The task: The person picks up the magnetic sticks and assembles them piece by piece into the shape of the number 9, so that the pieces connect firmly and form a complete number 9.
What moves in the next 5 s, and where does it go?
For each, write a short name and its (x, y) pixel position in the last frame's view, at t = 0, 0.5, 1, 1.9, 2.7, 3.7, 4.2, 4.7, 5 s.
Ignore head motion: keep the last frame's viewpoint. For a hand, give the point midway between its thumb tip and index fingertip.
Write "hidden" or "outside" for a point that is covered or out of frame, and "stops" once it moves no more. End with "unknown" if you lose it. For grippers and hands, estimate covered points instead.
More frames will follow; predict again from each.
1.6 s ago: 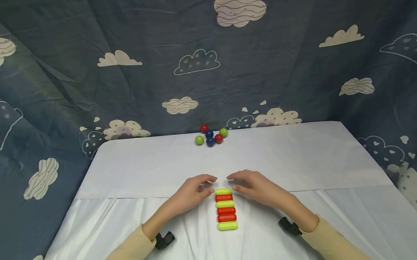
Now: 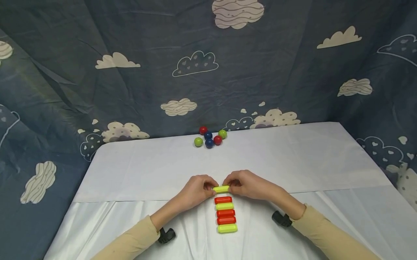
yellow magnetic stick: (222, 189) (218, 173) (217, 167) stops
green magnetic ball: (223, 134) (223, 134) (223, 134) (223, 134) (222, 134) (231, 146) (230, 162) (228, 166) (227, 166)
left hand: (222, 189) (219, 173) (218, 167) stops
right hand: (232, 187) (229, 172) (226, 166) (229, 161) (230, 132) (236, 146) (235, 162) (233, 166) (232, 167)

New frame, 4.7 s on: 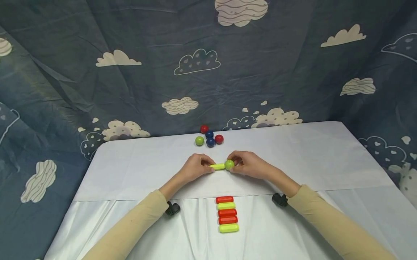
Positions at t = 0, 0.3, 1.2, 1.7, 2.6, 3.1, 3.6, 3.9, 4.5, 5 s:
green magnetic ball: (200, 141) (200, 141) (200, 141) (199, 141) (200, 165) (205, 169) (204, 168) (204, 167) (205, 172) (206, 164)
left hand: (220, 167) (220, 166) (205, 143) (207, 140) (207, 164) (212, 169) (212, 168) (212, 168) (221, 177) (231, 191)

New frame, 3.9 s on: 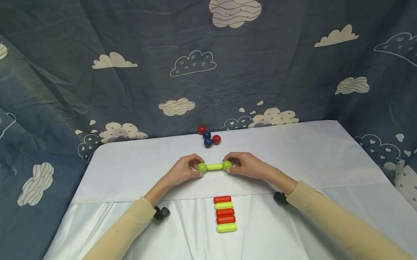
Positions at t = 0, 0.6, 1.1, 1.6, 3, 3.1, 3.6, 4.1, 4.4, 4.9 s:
red magnetic stick: (223, 199) (223, 199) (223, 199) (224, 199) (204, 179) (205, 178) stops
left hand: (210, 168) (218, 177) (228, 191) (231, 198) (210, 176) (210, 176) (210, 174) (211, 174) (211, 175) (206, 170)

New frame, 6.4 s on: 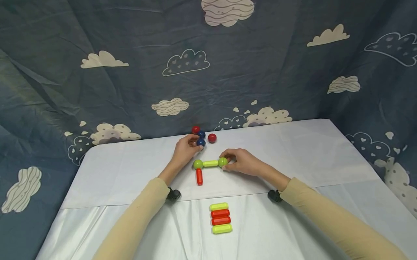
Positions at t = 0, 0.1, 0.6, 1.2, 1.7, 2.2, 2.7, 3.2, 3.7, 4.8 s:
blue magnetic ball: (201, 143) (199, 144) (199, 177) (199, 192) (199, 192) (198, 192) (198, 192) (198, 192) (198, 189) (199, 188)
left hand: (208, 142) (205, 143) (206, 177) (206, 192) (206, 192) (205, 192) (205, 192) stops
right hand: (227, 163) (227, 163) (228, 164) (227, 163) (228, 158) (210, 172) (206, 174) stops

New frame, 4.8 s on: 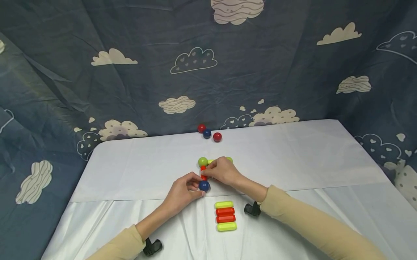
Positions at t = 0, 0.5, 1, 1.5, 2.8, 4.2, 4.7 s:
yellow magnetic stick: (224, 204) (224, 204) (224, 204) (224, 204) (222, 200) (218, 187) (218, 186)
right hand: (210, 173) (212, 171) (227, 162) (232, 180) (233, 199) (231, 189) (230, 211)

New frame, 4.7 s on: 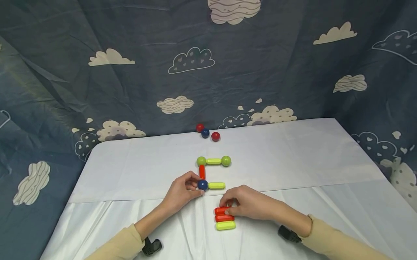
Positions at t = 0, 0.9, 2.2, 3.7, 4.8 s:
red magnetic stick: (223, 211) (227, 193) (229, 170) stops
red magnetic ball: (216, 136) (216, 136) (216, 136) (217, 136) (233, 183)
right hand: (229, 210) (231, 192) (235, 168) (221, 136) (237, 184)

